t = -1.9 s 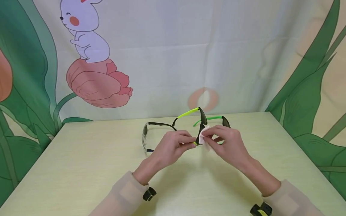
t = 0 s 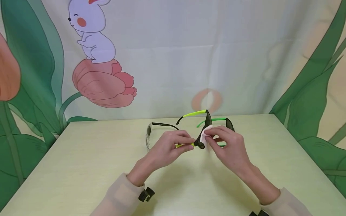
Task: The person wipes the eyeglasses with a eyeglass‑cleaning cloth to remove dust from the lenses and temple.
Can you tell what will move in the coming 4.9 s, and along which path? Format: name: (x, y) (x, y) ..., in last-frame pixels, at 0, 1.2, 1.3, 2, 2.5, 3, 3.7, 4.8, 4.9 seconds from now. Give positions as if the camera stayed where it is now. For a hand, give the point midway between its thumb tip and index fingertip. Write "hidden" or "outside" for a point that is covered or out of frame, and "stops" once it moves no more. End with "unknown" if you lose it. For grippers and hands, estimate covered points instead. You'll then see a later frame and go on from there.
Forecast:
black sunglasses with neon yellow temples: (204, 128) (206, 133) (207, 133) (207, 135) (207, 135) (210, 138) stops
small white cleaning cloth: (205, 134) (215, 132) (217, 132) (215, 133) (216, 134) (219, 131) (215, 135) stops
left hand: (189, 142) (184, 146) (185, 147) (185, 149) (187, 150) stops
right hand: (198, 133) (206, 125) (208, 124) (205, 128) (206, 126) (209, 123) (206, 129) (210, 126) (208, 127)

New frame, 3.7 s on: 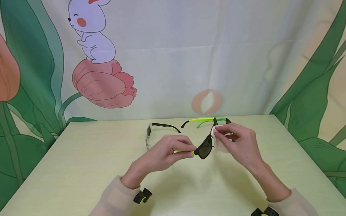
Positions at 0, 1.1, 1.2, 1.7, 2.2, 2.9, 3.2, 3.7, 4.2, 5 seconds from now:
black sunglasses with neon yellow temples: (210, 136) (212, 139) (211, 138) (211, 140) (210, 147) (209, 148) (209, 147) (209, 145) (208, 143) (209, 142)
small white cleaning cloth: (216, 136) (220, 134) (218, 135) (216, 133) (210, 146) (212, 150) (211, 151) (211, 149) (210, 147) (207, 146)
left hand: (188, 150) (190, 152) (189, 151) (189, 151) (186, 152) (185, 149) (184, 145) (175, 128) (182, 137) (181, 137)
right hand: (206, 130) (210, 126) (208, 128) (206, 130) (203, 142) (203, 146) (203, 146) (204, 144) (203, 143) (201, 140)

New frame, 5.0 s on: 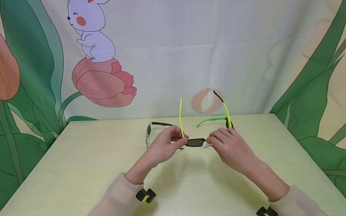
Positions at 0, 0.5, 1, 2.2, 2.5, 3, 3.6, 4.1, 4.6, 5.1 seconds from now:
black sunglasses with neon yellow temples: (208, 140) (207, 140) (206, 141) (211, 148) stops
small white cleaning cloth: (207, 145) (206, 145) (205, 146) (198, 148) (199, 148) (202, 155) stops
left hand: (181, 136) (181, 137) (180, 136) (187, 143) stops
right hand: (201, 139) (200, 140) (200, 141) (192, 140) (191, 141) (190, 146) (194, 143) (192, 147) (195, 144) (191, 144)

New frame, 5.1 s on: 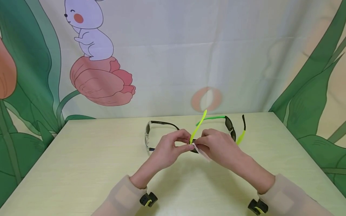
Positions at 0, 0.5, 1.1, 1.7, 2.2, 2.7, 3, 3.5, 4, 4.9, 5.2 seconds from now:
black sunglasses with neon yellow temples: (210, 146) (204, 142) (204, 143) (203, 144) (205, 143) (203, 144) (202, 144) (204, 144) (198, 143) (193, 152) (192, 153)
small white cleaning cloth: (201, 152) (209, 142) (209, 145) (212, 140) (209, 146) (213, 140) (211, 140) (210, 147) (211, 148) (205, 145) (206, 150)
left hand: (188, 141) (182, 137) (184, 138) (183, 138) (184, 137) (184, 137) (183, 137) (185, 137) (180, 135) (176, 135) (175, 135)
right hand: (190, 143) (202, 134) (205, 140) (210, 138) (202, 138) (211, 137) (209, 138) (207, 140) (205, 140) (198, 139) (199, 142)

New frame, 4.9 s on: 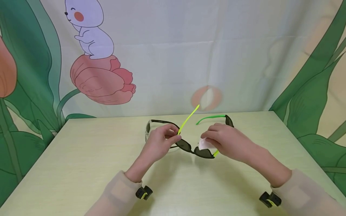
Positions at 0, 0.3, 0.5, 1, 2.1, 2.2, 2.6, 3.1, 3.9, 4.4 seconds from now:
black sunglasses with neon yellow temples: (194, 151) (192, 151) (192, 151) (191, 153) (189, 154) (188, 154) (185, 153) (184, 149) (181, 137) (181, 137)
small white cleaning cloth: (205, 144) (206, 148) (207, 150) (213, 156) (209, 163) (208, 163) (204, 165) (200, 165) (192, 158) (189, 158)
left hand: (176, 134) (175, 134) (175, 134) (174, 134) (173, 132) (173, 131) (172, 129) (170, 126) (178, 130) (178, 128)
right hand: (199, 137) (200, 141) (201, 142) (207, 147) (208, 151) (206, 153) (203, 152) (201, 153) (190, 152) (186, 153)

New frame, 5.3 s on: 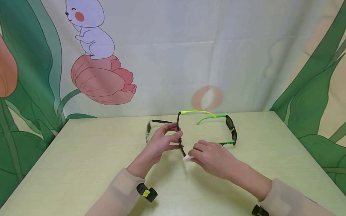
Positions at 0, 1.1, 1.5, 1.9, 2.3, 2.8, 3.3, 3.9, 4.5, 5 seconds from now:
black sunglasses with neon yellow temples: (180, 136) (175, 134) (174, 134) (174, 134) (176, 134) (179, 134) (178, 135) (174, 134) (172, 132) (177, 133)
small white cleaning cloth: (188, 158) (205, 154) (207, 152) (204, 153) (197, 154) (190, 154) (192, 156) (205, 152) (203, 149) (193, 152)
left hand: (176, 126) (172, 126) (171, 126) (170, 125) (173, 125) (175, 125) (175, 126) (171, 124) (170, 123) (174, 124)
right hand: (185, 153) (199, 149) (200, 147) (197, 148) (192, 149) (185, 150) (187, 151) (198, 148) (196, 145) (188, 148)

